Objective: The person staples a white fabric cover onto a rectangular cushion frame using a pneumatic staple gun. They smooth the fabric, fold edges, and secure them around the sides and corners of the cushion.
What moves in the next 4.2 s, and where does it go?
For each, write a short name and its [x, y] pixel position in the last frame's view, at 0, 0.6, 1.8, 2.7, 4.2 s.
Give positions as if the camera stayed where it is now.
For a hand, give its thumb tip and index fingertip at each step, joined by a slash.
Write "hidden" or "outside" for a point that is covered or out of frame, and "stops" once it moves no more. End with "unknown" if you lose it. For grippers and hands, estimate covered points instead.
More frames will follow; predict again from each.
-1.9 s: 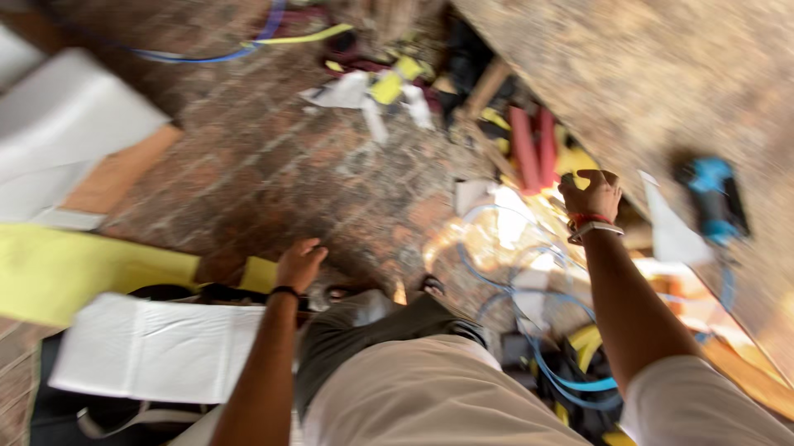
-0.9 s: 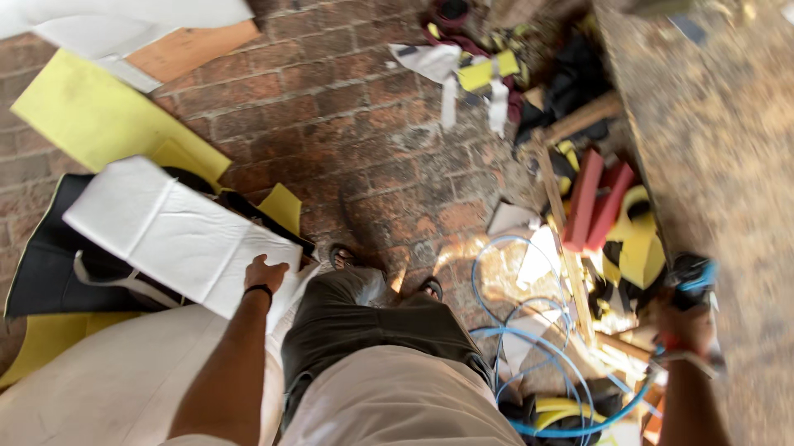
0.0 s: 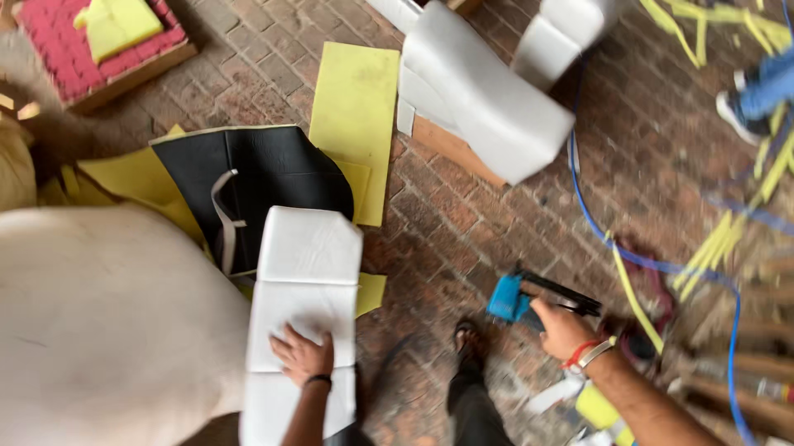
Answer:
blue pneumatic staple gun: [531, 301] [427, 262] [381, 268] stops
white fabric-covered cushion frame: [304, 325] [286, 291] [284, 298] [298, 298] [286, 287]
left hand: [329, 327]/[280, 316] [338, 306]/[292, 295] [318, 295]/[289, 274] [282, 242]/[273, 246] [271, 234]/[253, 209]
right hand: [543, 331]/[538, 309] [445, 265]/[428, 260] [340, 248]/[317, 246] [330, 250]/[330, 255] [340, 240]/[333, 230]

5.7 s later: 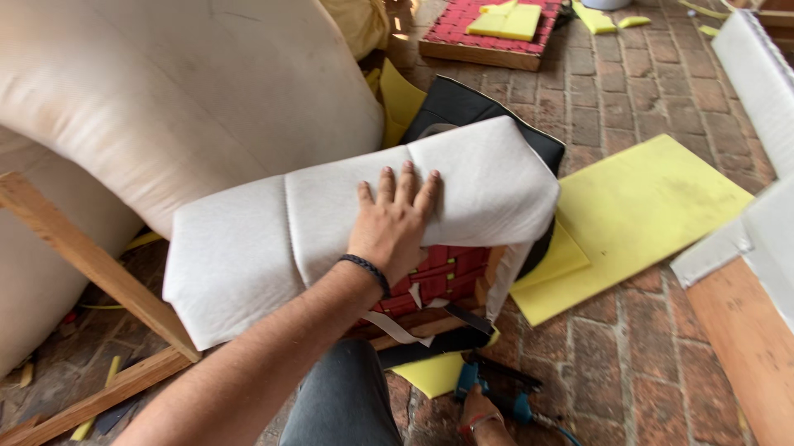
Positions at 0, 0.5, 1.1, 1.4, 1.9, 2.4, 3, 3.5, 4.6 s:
blue pneumatic staple gun: [493, 387] [480, 384] [476, 301] [478, 319] [507, 418] stops
white fabric-covered cushion frame: [366, 242] [368, 242] [361, 254] [362, 253] [345, 255] [350, 267] [347, 262] [345, 258] [341, 251]
left hand: [415, 236]/[435, 167] [414, 246]/[431, 173] [416, 241]/[434, 176] [416, 247]/[436, 177] [530, 247]/[555, 193] [585, 263]/[585, 244] [546, 283]/[559, 243] [550, 264]/[554, 246] [554, 282]/[544, 259]
right hand: [463, 414]/[482, 387] [469, 400]/[488, 359] [455, 316]/[463, 323] [470, 326]/[479, 314] [533, 306]/[531, 295] [603, 276]/[576, 266] [562, 252]/[569, 245] [565, 260]/[571, 252] [582, 271]/[591, 265]

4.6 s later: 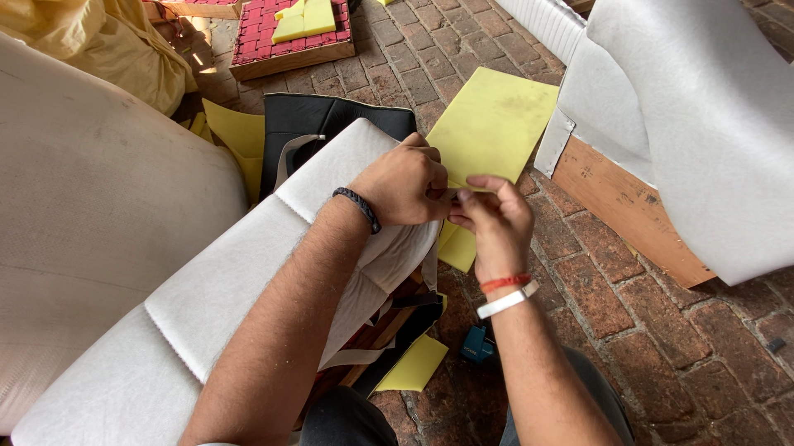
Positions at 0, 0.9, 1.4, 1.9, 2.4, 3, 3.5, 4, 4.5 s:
left hand: [450, 212]/[433, 198] [443, 188]/[435, 194] [451, 182]/[442, 189] [405, 127]/[399, 142] [446, 202]/[429, 192] [439, 169]/[427, 173] [433, 162]/[424, 158] [447, 175]/[436, 186] [448, 192]/[448, 178]
right hand: [465, 192]/[468, 183] [452, 207]/[452, 216] [461, 199]/[449, 208] [460, 213]/[448, 219] [451, 192]/[445, 204] [460, 248]/[446, 247] [434, 187]/[430, 201] [418, 318]/[411, 312] [458, 198]/[453, 210]

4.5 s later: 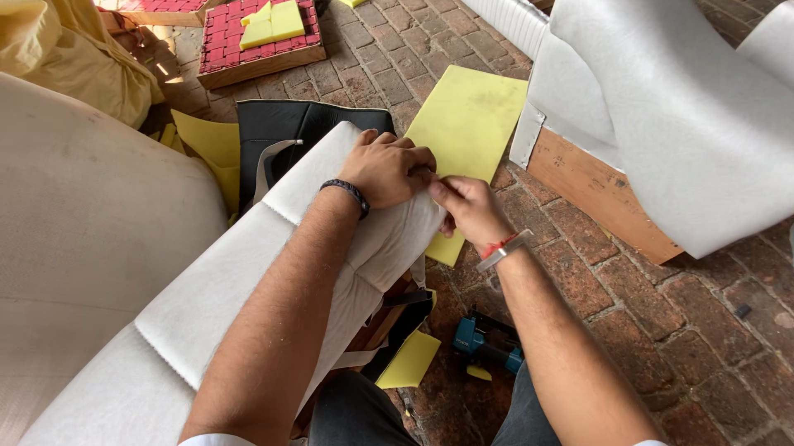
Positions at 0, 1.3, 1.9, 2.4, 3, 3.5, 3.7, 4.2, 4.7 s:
blue pneumatic staple gun: [484, 343] [466, 330] [465, 296] [464, 195] [478, 193] [480, 195] [470, 198] [426, 229] [438, 263]
white fabric-covered cushion frame: [242, 310] [245, 316] [245, 313] [249, 309] [246, 317] [247, 309] [245, 302] [257, 301] [258, 293]
left hand: [430, 181]/[428, 168] [398, 189]/[371, 133] [396, 190]/[368, 129] [396, 192]/[372, 134] [396, 197]/[374, 134] [394, 193]/[371, 132] [373, 211]/[347, 150] [352, 196]/[346, 149] [325, 176]/[331, 144]
right hand: [439, 187]/[435, 200] [432, 311]/[442, 308] [445, 305]/[451, 298] [441, 236]/[441, 228] [450, 237]/[433, 212] [449, 227]/[434, 207] [447, 235]/[430, 210] [419, 263]/[419, 251] [419, 289]/[426, 282]

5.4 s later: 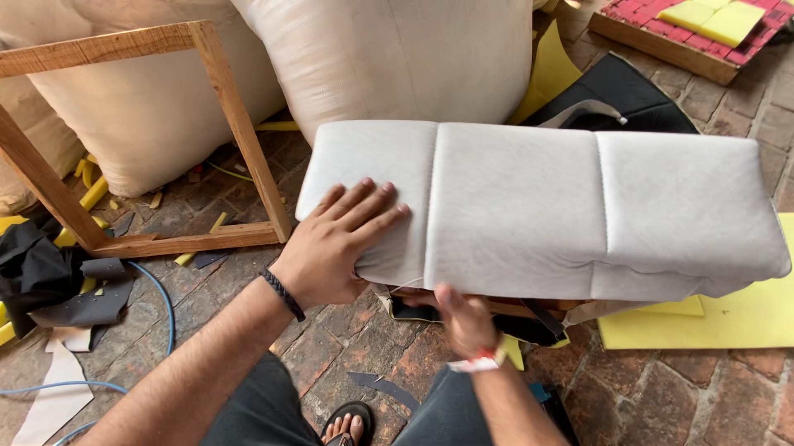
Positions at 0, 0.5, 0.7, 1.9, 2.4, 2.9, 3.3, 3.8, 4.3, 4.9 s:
blue pneumatic staple gun: [546, 399] hidden hidden hidden [560, 430] [553, 370] [465, 277] [597, 307] [501, 284] outside
white fabric-covered cushion frame: [527, 211] [522, 197] [523, 208] [530, 205] [534, 187] [536, 193] [539, 189] [520, 195] [523, 194] [529, 217]
yellow foam scrap with dark backing: hidden hidden hidden hidden hidden [532, 332] [422, 319] [543, 344] [461, 317] hidden
left hand: [362, 280]/[407, 207] [378, 212]/[411, 190] [425, 92]/[438, 93] [421, 240]/[456, 147] [422, 206]/[464, 125] [430, 209]/[472, 129] [432, 206]/[472, 130] [424, 211]/[486, 150] [424, 214]/[480, 151] [443, 255]/[489, 175]
right hand: [440, 289]/[410, 284] [443, 221]/[438, 221] [451, 246]/[454, 244] [421, 223]/[417, 231] [539, 445]/outside [532, 374]/[573, 367] [463, 305]/[483, 266] [567, 333]/[575, 325] [511, 313]/[516, 289] outside

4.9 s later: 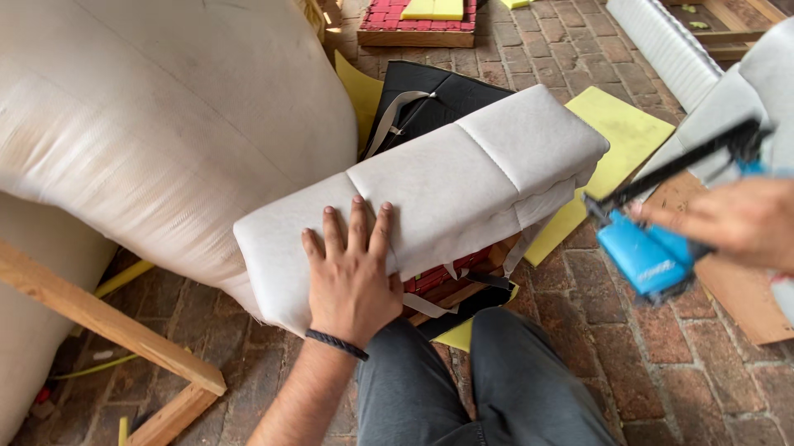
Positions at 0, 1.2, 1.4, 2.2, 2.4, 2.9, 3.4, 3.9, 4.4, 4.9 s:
blue pneumatic staple gun: [664, 229] [440, 113] [443, 116] [439, 124] stops
white fabric-covered cushion frame: [428, 211] [422, 196] [428, 195] [431, 207] [425, 201] [427, 199] [427, 199] [423, 196] [417, 191] [425, 193]
small yellow foam scrap: hidden hidden hidden hidden hidden hidden [335, 280] [336, 285] [393, 359] [384, 341]
left hand: [388, 277]/[383, 199] [307, 255]/[288, 224] [360, 340]/[293, 314] [316, 287]/[312, 281] [332, 300]/[317, 294] [325, 296]/[324, 298] [292, 271]/[295, 271] [297, 260]/[303, 263] [281, 239]/[292, 246] [320, 326]/[321, 321]
right hand: [677, 235]/[624, 210] [472, 139]/[458, 113] [480, 140]/[461, 117] [340, 288]/[320, 279] [340, 280]/[325, 279] [346, 352]/[349, 320] [334, 284]/[344, 277] [320, 310]/[339, 311] [387, 385]/[386, 388] [398, 346]/[389, 312]

